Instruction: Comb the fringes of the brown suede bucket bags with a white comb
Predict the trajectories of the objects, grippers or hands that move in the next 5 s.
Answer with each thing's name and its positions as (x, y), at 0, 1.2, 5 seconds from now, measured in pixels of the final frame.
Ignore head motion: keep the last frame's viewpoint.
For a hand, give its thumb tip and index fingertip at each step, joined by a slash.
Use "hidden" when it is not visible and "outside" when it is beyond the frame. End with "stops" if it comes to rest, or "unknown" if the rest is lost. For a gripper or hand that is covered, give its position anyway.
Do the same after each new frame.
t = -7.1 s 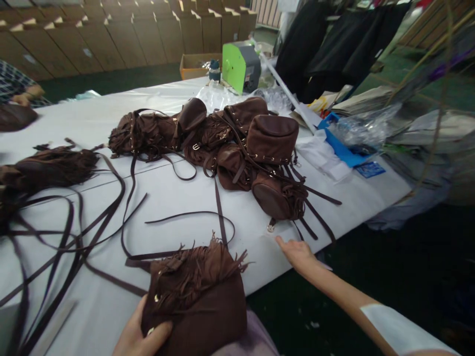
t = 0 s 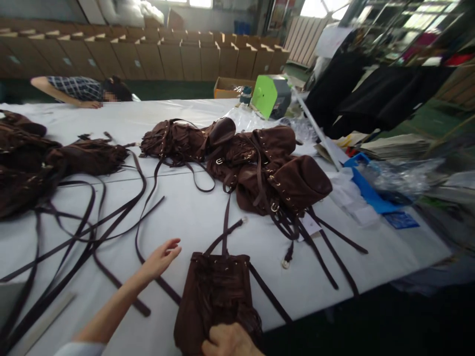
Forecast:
brown suede fringed bucket bag: (217, 302) (127, 312) (121, 348)
white comb: hidden (240, 232) (224, 342)
left hand: (181, 251)/(182, 245) (98, 270)/(109, 267) (77, 353)/(90, 340)
right hand: (205, 351)/(213, 351) (228, 238)/(225, 233) (208, 278)/(208, 279)

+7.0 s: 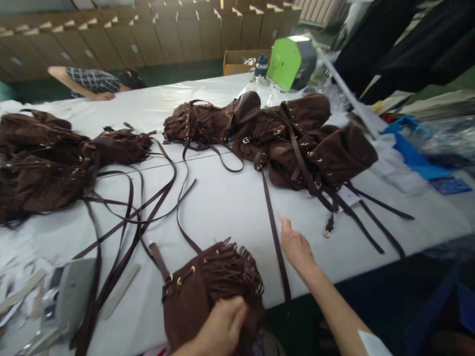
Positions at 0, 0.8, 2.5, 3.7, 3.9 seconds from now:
brown suede fringed bucket bag: (210, 300) (204, 302) (196, 307) (159, 323) (153, 324)
white comb: (283, 222) (282, 301) hidden (265, 280) (182, 288)
left hand: (245, 297)/(242, 316) (199, 344)/(215, 328) (167, 305)/(175, 296) (141, 300)/(159, 293) (149, 313)/(166, 302)
right hand: (282, 233)/(278, 224) (302, 309)/(290, 295) unknown

